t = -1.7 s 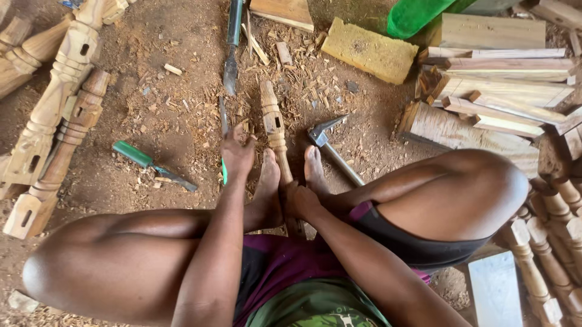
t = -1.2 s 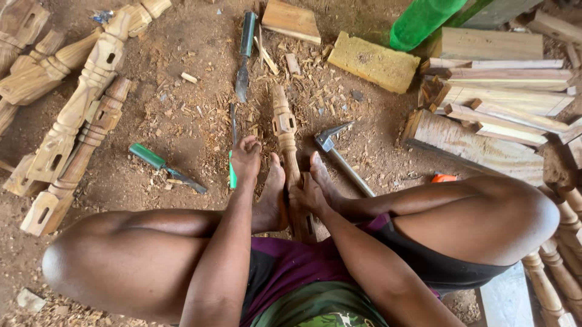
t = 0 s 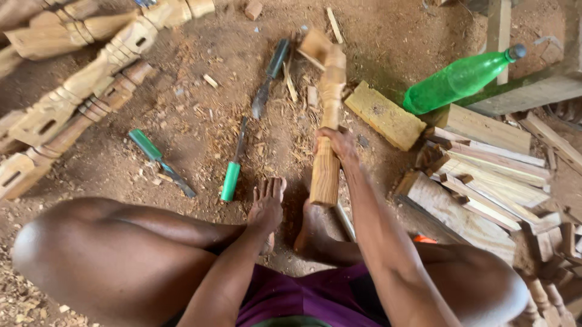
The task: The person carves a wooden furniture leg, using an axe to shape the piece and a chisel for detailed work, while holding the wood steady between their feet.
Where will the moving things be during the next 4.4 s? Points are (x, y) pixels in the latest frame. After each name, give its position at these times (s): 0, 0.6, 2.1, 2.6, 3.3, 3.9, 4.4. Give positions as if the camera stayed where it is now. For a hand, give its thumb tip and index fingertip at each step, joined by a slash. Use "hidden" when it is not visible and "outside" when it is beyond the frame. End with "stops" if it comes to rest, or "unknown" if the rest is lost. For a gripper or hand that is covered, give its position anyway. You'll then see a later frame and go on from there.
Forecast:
turned wooden furniture leg: (329, 132) (324, 129) (303, 147) (304, 148) (320, 112) (315, 131) (279, 126)
flat brown wooden block: (314, 46) (314, 46) (314, 46) (314, 46) (314, 46) (338, 45) (330, 64)
left hand: (279, 205)/(274, 176) (278, 203)/(276, 175) (333, 143)/(306, 98) (327, 142)/(305, 101) (346, 135)/(296, 81) (285, 153)/(269, 129) (295, 152)/(274, 132)
right hand: (319, 130)/(326, 126) (316, 123)/(318, 121) (282, 191)/(313, 160) (283, 193)/(312, 160) (312, 135)/(317, 126) (310, 138)/(307, 136) (276, 177)/(292, 159)

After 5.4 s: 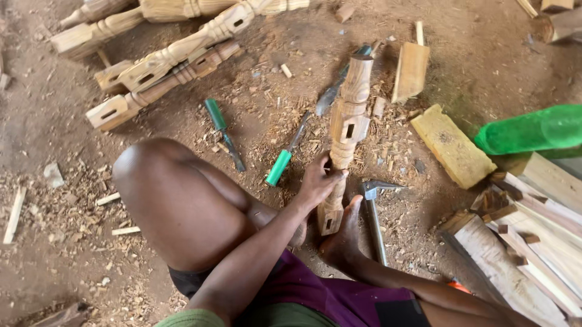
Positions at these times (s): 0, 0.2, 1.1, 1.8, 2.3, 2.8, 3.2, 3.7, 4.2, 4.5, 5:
turned wooden furniture leg: (343, 153) (345, 149) (337, 144) (329, 144) (327, 144) (315, 143) (320, 144) (335, 162) (336, 172) (330, 176) (332, 185)
left hand: (345, 172)/(333, 151) (344, 171)/(340, 150) (336, 162)/(335, 144) (332, 159)/(331, 141) (342, 168)/(339, 148) (336, 170)/(335, 148) (338, 169)/(337, 153) (342, 177)/(334, 161) (340, 185)/(338, 175) (336, 180)/(335, 171) (310, 146)/(309, 137)
right hand: (310, 226)/(336, 197) (313, 219)/(326, 203) (311, 222)/(324, 208) (328, 234)/(341, 219) (382, 248)/(399, 230) (517, 313)/(557, 292) (497, 267)/(532, 255) (328, 204)/(352, 179) (334, 202)/(339, 192) (321, 210)/(334, 197) (319, 215)/(333, 214)

